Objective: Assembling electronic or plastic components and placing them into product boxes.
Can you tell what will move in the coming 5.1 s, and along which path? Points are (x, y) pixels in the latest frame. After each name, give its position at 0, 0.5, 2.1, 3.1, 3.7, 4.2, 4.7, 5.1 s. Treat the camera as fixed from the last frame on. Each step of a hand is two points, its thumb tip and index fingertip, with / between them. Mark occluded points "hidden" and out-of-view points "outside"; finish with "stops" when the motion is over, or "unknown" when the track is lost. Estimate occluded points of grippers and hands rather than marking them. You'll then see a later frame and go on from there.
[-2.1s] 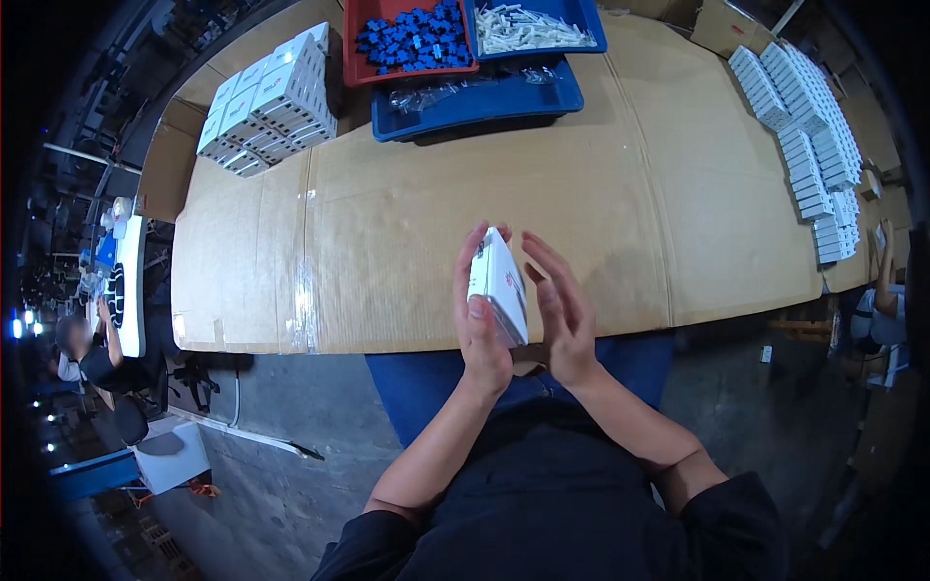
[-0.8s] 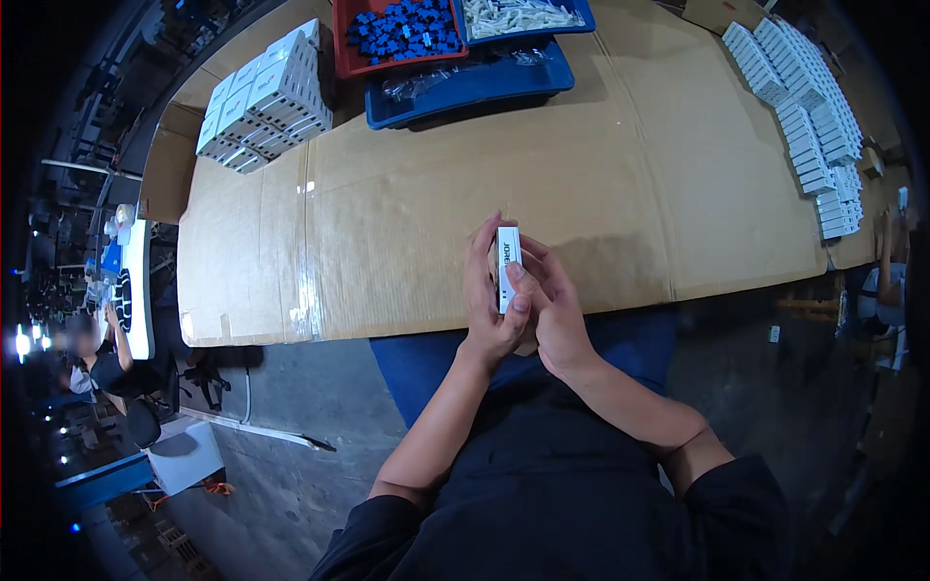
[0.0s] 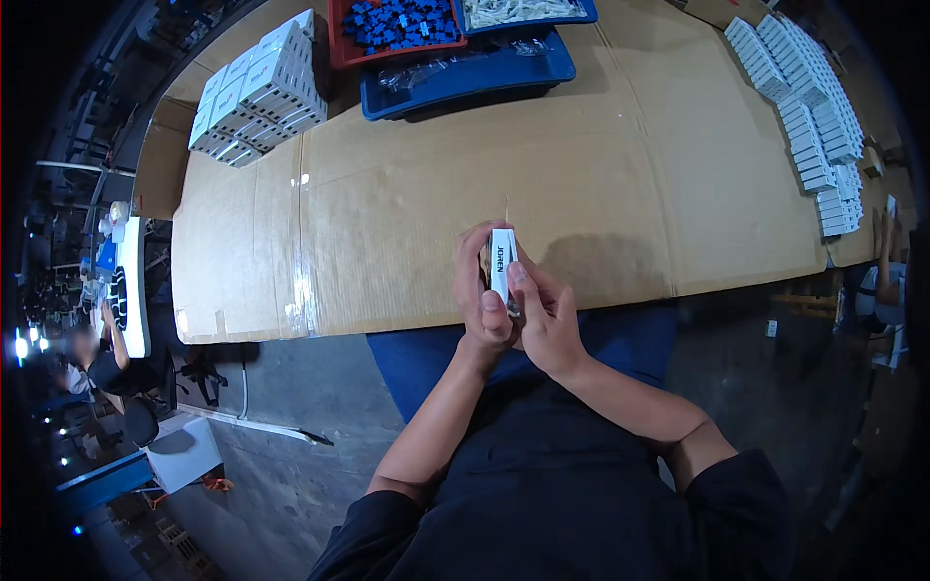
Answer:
white plastic box base: (501, 272) (503, 273) (505, 257) (505, 257) (505, 243) (487, 262) (475, 272) (481, 268)
white plastic lid with logo: (513, 272) (518, 273) (522, 253) (524, 252) (514, 239) (496, 259) (486, 268) (494, 266)
left hand: (494, 291)/(494, 227) (494, 292)/(498, 229) (472, 229)/(529, 227) (488, 235)/(536, 241) (525, 269)/(485, 204) (524, 293)/(466, 216) (458, 302)/(464, 229) (463, 308)/(470, 229)
right hand: (509, 275)/(505, 238) (519, 273)/(505, 242) (498, 310)/(507, 229) (514, 297)/(512, 232) (527, 230)/(501, 228) (498, 255)/(488, 233) (490, 271)/(481, 243) (501, 269)/(489, 250)

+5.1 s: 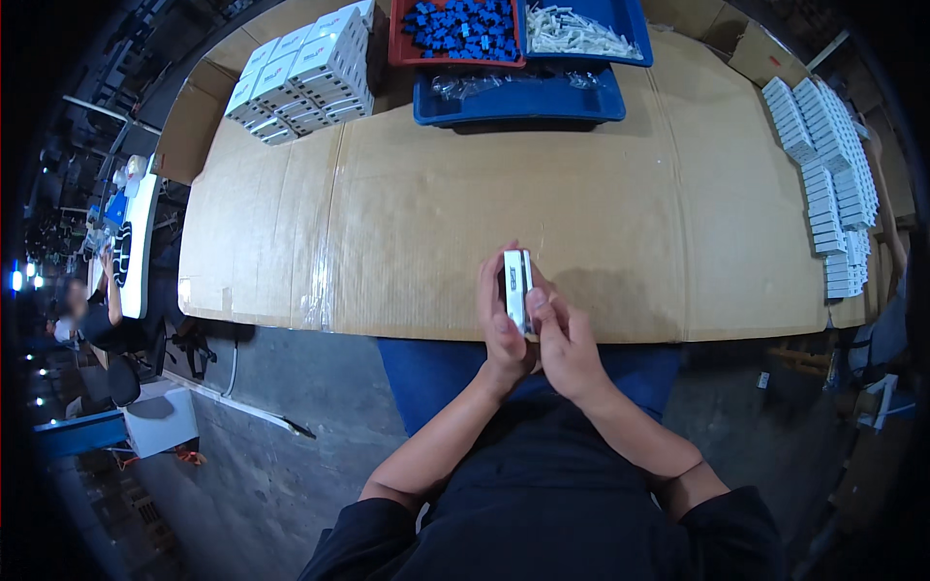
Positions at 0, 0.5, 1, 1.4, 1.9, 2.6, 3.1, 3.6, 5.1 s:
white plastic box base: (514, 292) (527, 295) (541, 309) (537, 302) (508, 280) (507, 278) (508, 279) (501, 273) (523, 279)
white plastic lid with logo: (527, 292) (534, 289) (551, 304) (557, 298) (521, 276) (517, 270) (518, 271) (513, 267) (537, 280)
left hand: (498, 329)/(507, 251) (469, 263)/(534, 254) (497, 268)/(558, 267) (510, 269)/(564, 273) (494, 261)/(516, 244) (496, 263)/(528, 272) (498, 265)/(531, 279) (505, 265)/(485, 230) (519, 296)/(520, 241)
right hand: (535, 295)/(521, 274) (534, 341)/(540, 274) (533, 352)/(532, 273) (555, 341)/(550, 265) (553, 309)/(544, 255) (537, 303)/(532, 272) (542, 298)/(536, 270) (548, 298)/(537, 257) (545, 315)/(544, 266)

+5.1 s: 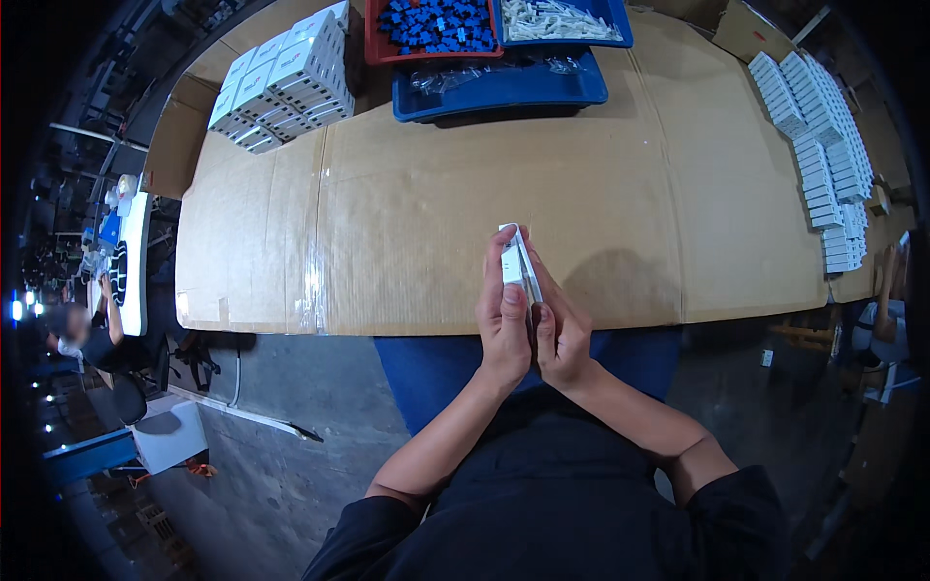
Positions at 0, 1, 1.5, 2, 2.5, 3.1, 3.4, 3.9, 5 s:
white plastic box base: (513, 269) (537, 276) (525, 282) (516, 285) (507, 267) (525, 289) (522, 285) (513, 254) (477, 221)
white plastic lid with logo: (527, 269) (550, 276) (535, 280) (532, 285) (521, 266) (540, 288) (543, 285) (579, 224) (572, 231)
left hand: (509, 286)/(508, 231) (547, 319)/(514, 225) (549, 312)/(510, 230) (513, 305)/(511, 244) (514, 288)/(492, 224) (505, 254)/(551, 255) (502, 255)/(549, 256) (481, 242)/(511, 219) (508, 267)/(497, 245)
right hand: (538, 305)/(534, 254) (553, 254)/(519, 272) (528, 280)/(526, 250) (531, 289)/(516, 266) (537, 277)/(521, 256) (519, 332)/(524, 251) (521, 328)/(529, 252) (569, 230)/(592, 181) (576, 238)/(581, 215)

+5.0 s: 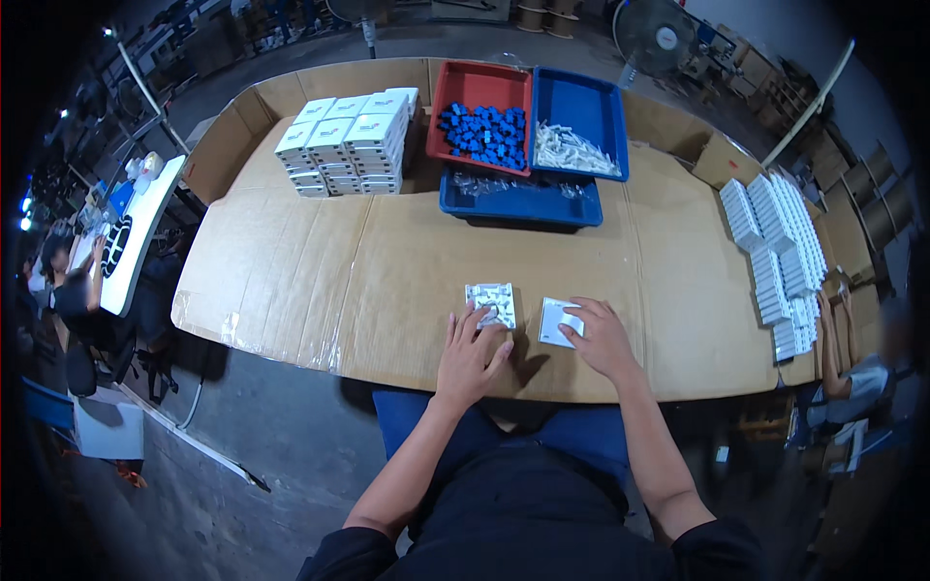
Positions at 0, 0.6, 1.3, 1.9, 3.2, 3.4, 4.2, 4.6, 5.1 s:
small clear plastic bag: hidden (570, 193) (595, 221) (567, 336) (543, 323) (544, 324) (524, 315) (517, 318) (519, 322)
left hand: (508, 346)/(499, 328) (510, 355)/(498, 323) (491, 343)/(473, 311) (521, 328)/(525, 327) (508, 322)/(516, 323) (526, 331)/(530, 329) (516, 336)/(516, 326) (513, 338)/(516, 330) (515, 343)/(512, 341)
right hand: (563, 329)/(568, 312) (569, 196)/(571, 200) (610, 224)/(607, 221) (578, 338)/(573, 327) (568, 312)/(555, 313) (568, 314)/(554, 314) (520, 337)/(526, 318) (525, 332)/(520, 323) (527, 332)/(531, 324)

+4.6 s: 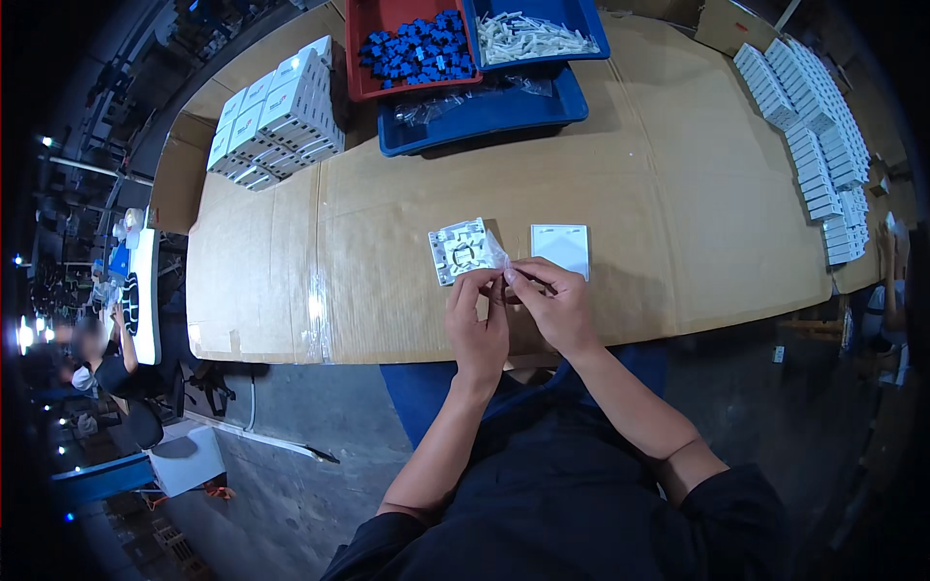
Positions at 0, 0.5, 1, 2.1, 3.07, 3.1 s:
small clear plastic bag: (498, 260) (502, 264) (501, 283) (502, 303) stops
left hand: (499, 285)/(498, 277) (503, 290)/(499, 288) (481, 273)/(490, 269) (512, 314)/(505, 279) (487, 282)/(523, 306) (488, 281)/(523, 307)
right hand: (511, 276)/(505, 264) (513, 275)/(516, 265) (515, 275)/(512, 258) (521, 294)/(515, 288) (517, 41)/(518, 39) (513, 37)/(514, 35)

